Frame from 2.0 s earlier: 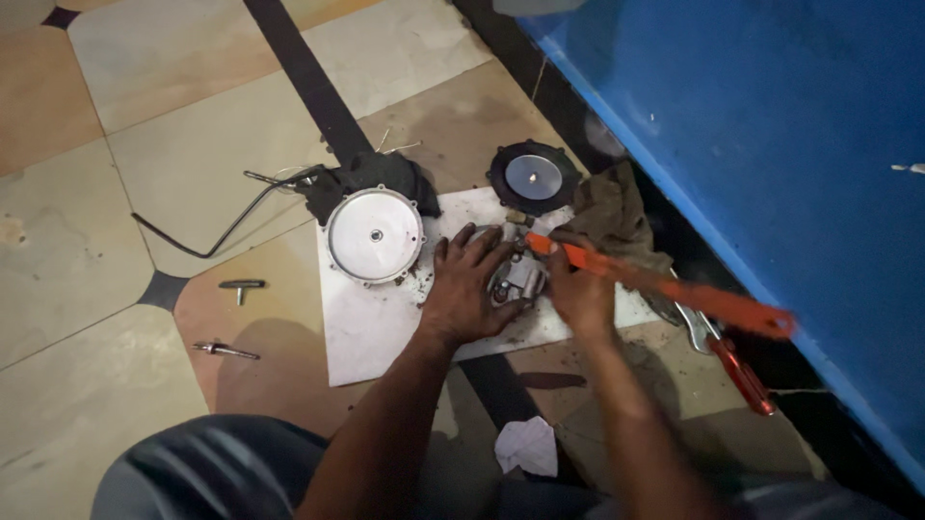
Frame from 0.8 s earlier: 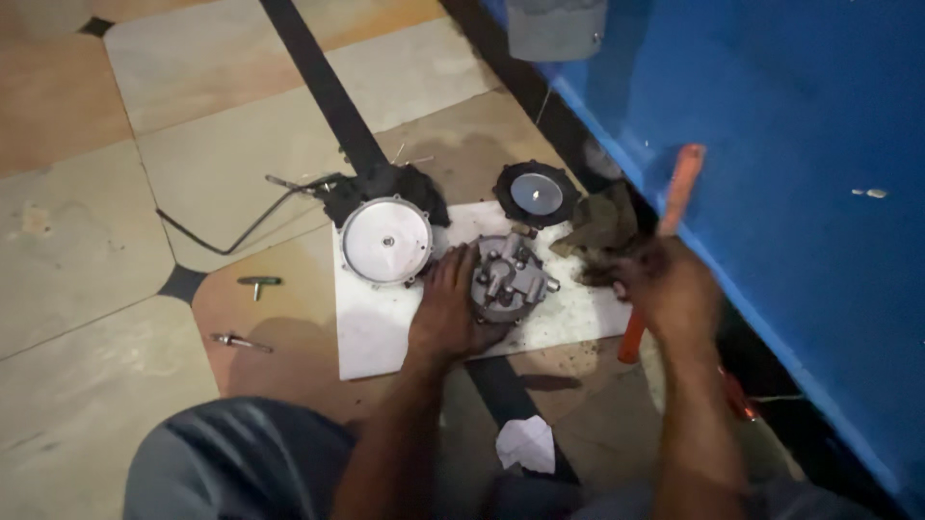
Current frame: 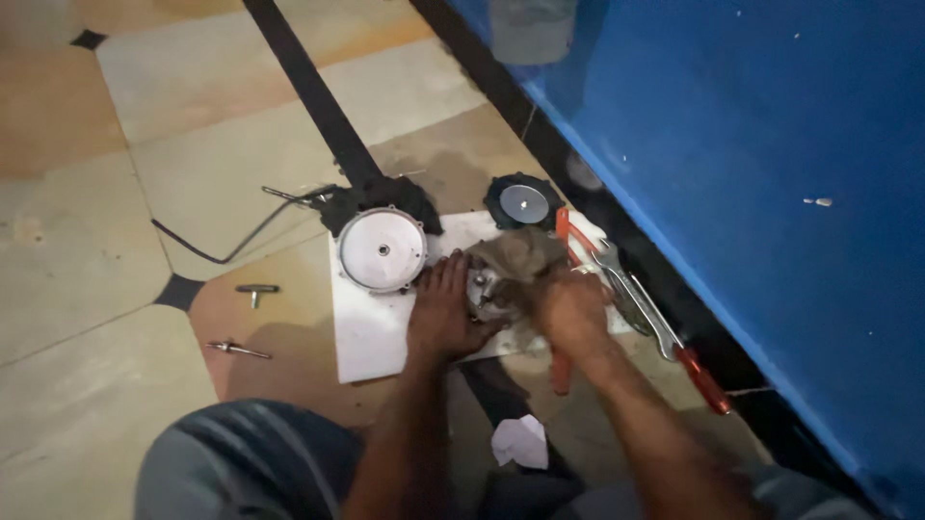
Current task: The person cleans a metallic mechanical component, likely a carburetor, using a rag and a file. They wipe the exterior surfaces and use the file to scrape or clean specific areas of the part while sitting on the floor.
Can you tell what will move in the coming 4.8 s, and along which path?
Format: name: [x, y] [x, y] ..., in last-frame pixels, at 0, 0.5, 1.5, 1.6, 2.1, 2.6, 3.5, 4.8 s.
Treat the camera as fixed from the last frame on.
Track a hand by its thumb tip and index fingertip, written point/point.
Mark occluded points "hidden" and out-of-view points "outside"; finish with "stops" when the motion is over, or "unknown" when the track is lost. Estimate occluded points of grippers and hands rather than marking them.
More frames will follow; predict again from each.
dirty brown rag: [520, 263] [556, 266] [523, 234] [530, 236] [539, 259] [540, 250] [543, 287] [550, 269]
grey metal carburetor body: [493, 289] [502, 282] [496, 278] [497, 276] [498, 280] [495, 275] stops
right hand: [547, 297]/[553, 291] [530, 270]/[537, 261] [533, 245]/[517, 229] [540, 256]/[531, 250] [519, 249]/[529, 254] [533, 278]/[541, 259] [543, 298]/[554, 259] [545, 238]/[549, 239]

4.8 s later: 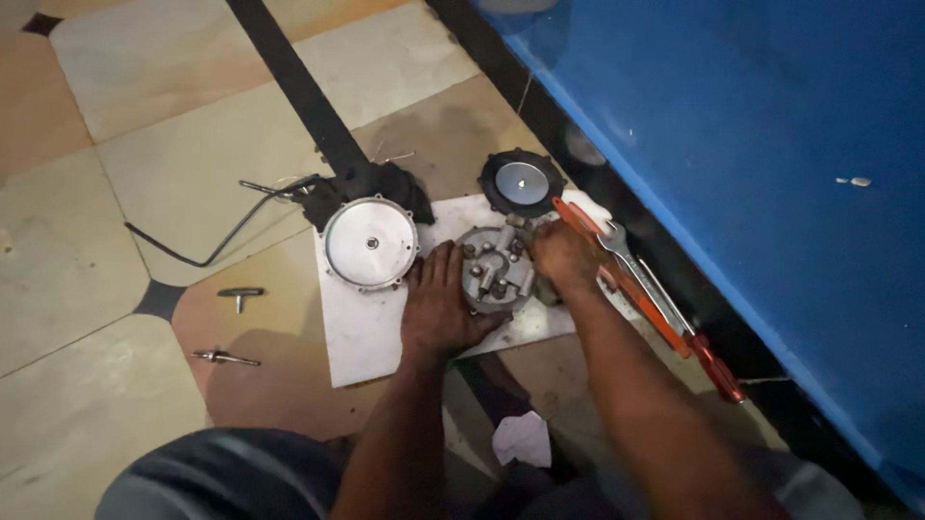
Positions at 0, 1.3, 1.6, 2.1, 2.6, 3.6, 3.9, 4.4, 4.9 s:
dirty brown rag: [546, 263] [529, 248] [532, 255] [550, 235] [547, 245] [562, 284] [531, 282] [555, 289] [555, 289]
left hand: [508, 317]/[455, 245] [501, 324]/[475, 251] stops
right hand: [539, 230]/[543, 231] [533, 269]/[546, 233] [522, 280]/[517, 254] [550, 245]/[542, 222] [537, 254]/[538, 227] [556, 295]/[557, 269] [538, 319]/[529, 286] [502, 378]/[501, 364] [514, 287]/[507, 264]

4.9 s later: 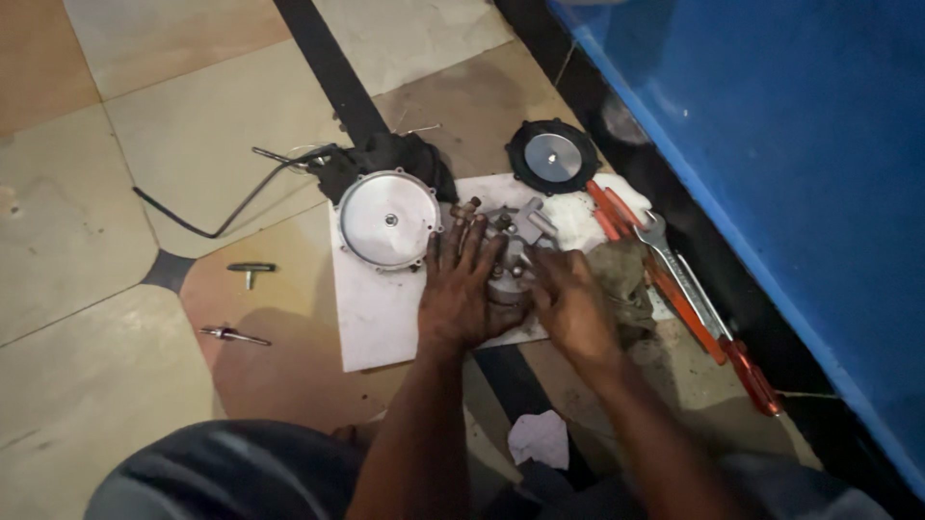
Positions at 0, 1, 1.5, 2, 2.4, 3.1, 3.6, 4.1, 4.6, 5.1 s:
small dark file: [526, 264] [523, 251] [524, 249] [519, 242] [518, 233] [524, 207] [558, 207] [556, 216] [567, 235] [540, 231]
left hand: [528, 302]/[499, 233] [520, 313]/[487, 224] [521, 316]/[483, 226] [515, 313]/[481, 225] [518, 309]/[476, 222] [517, 311]/[477, 223] [518, 312]/[480, 220] [516, 317]/[482, 225] stops
right hand: [538, 282]/[531, 256] [533, 271]/[523, 251] [529, 266]/[519, 252] [531, 259]/[517, 246] [534, 230]/[525, 218] [533, 218]/[530, 210] [572, 207]/[562, 203] [558, 241]/[555, 213] [582, 244]/[567, 232] [542, 250]/[548, 239]

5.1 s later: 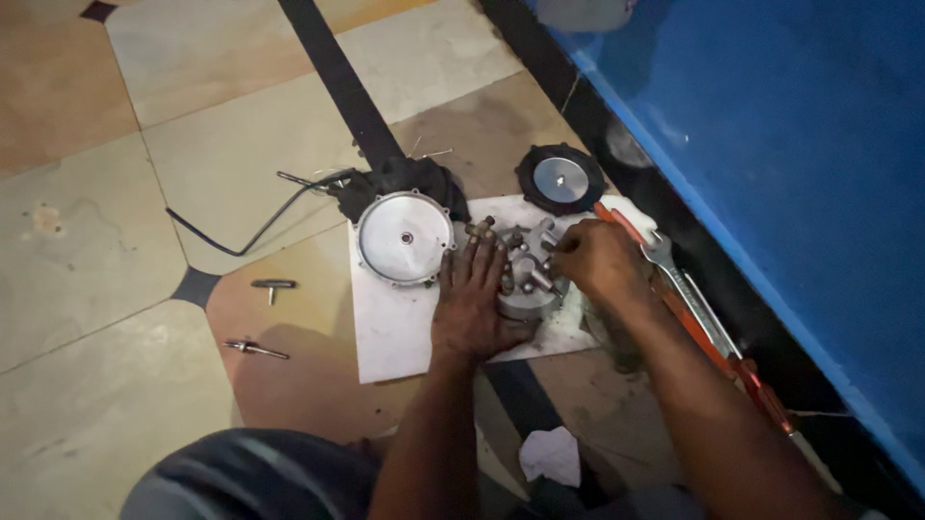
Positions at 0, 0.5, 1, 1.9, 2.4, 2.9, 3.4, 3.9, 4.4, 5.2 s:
small dark file: [554, 247] [590, 245] [576, 246] [558, 229] [554, 229] [536, 230] [549, 245] [595, 262] [573, 255] [569, 242]
right hand: [556, 266]/[561, 255] [592, 247]/[590, 232] [577, 243]/[576, 238] [556, 224]/[559, 214] [555, 228]/[558, 223] [544, 230]/[548, 221] [549, 248]/[554, 240] [587, 260]/[598, 256] [573, 253]/[576, 248] [572, 248]/[582, 243]

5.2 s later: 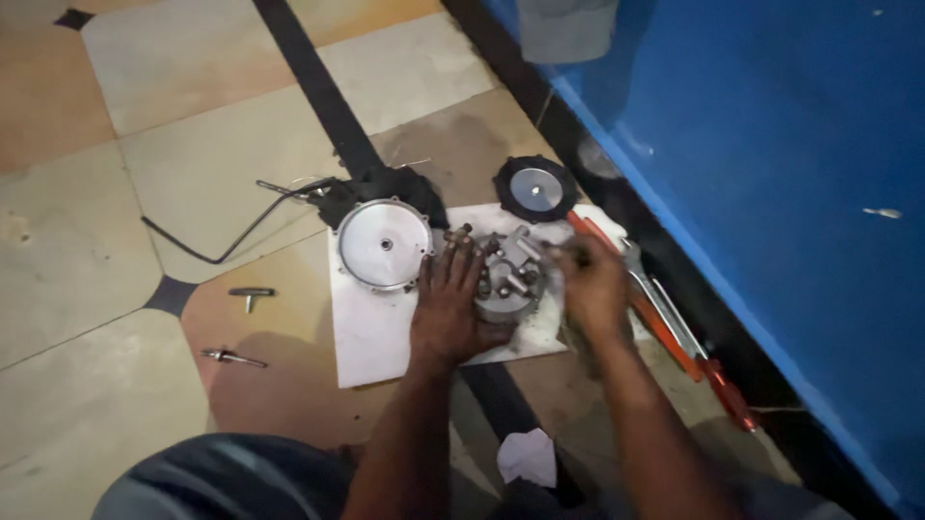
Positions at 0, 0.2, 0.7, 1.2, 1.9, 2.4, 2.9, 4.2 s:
small dark file: [551, 251] [564, 273] [547, 280] [543, 298] [542, 297] [542, 281] [538, 305] [545, 276]
right hand: [553, 257]/[563, 253] [561, 278]/[568, 268] [549, 273]/[553, 274] [549, 297]/[549, 291] [548, 294]/[549, 288] [550, 278]/[549, 276] [540, 302]/[542, 295] [551, 274]/[554, 273]

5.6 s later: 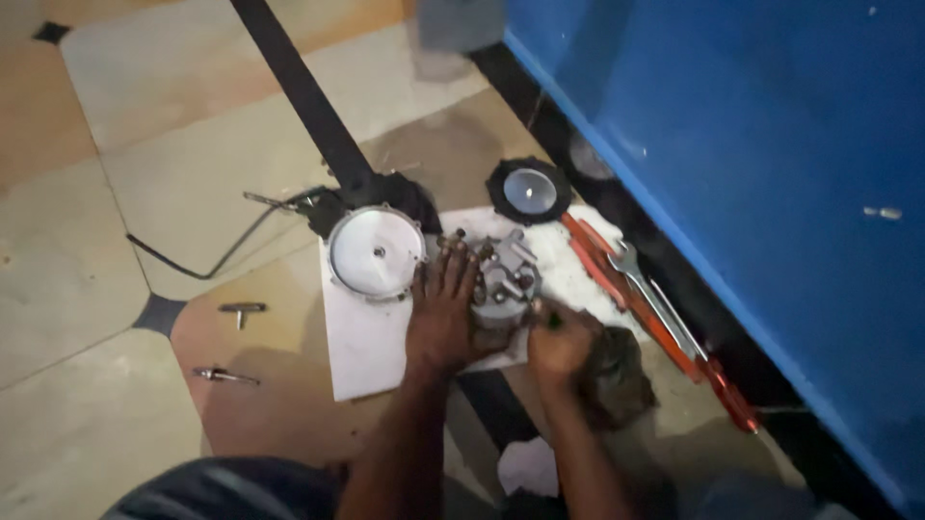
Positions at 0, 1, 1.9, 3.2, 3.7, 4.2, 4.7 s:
small dark file: [536, 308] [527, 269] [530, 310] [540, 282] [536, 274] [526, 319] [531, 290]
right hand: [540, 301]/[546, 300] [538, 271]/[539, 272] [533, 307]/[536, 307] [548, 285]/[548, 284] [543, 276]/[544, 283] [530, 303]/[534, 305] [542, 288]/[546, 290]

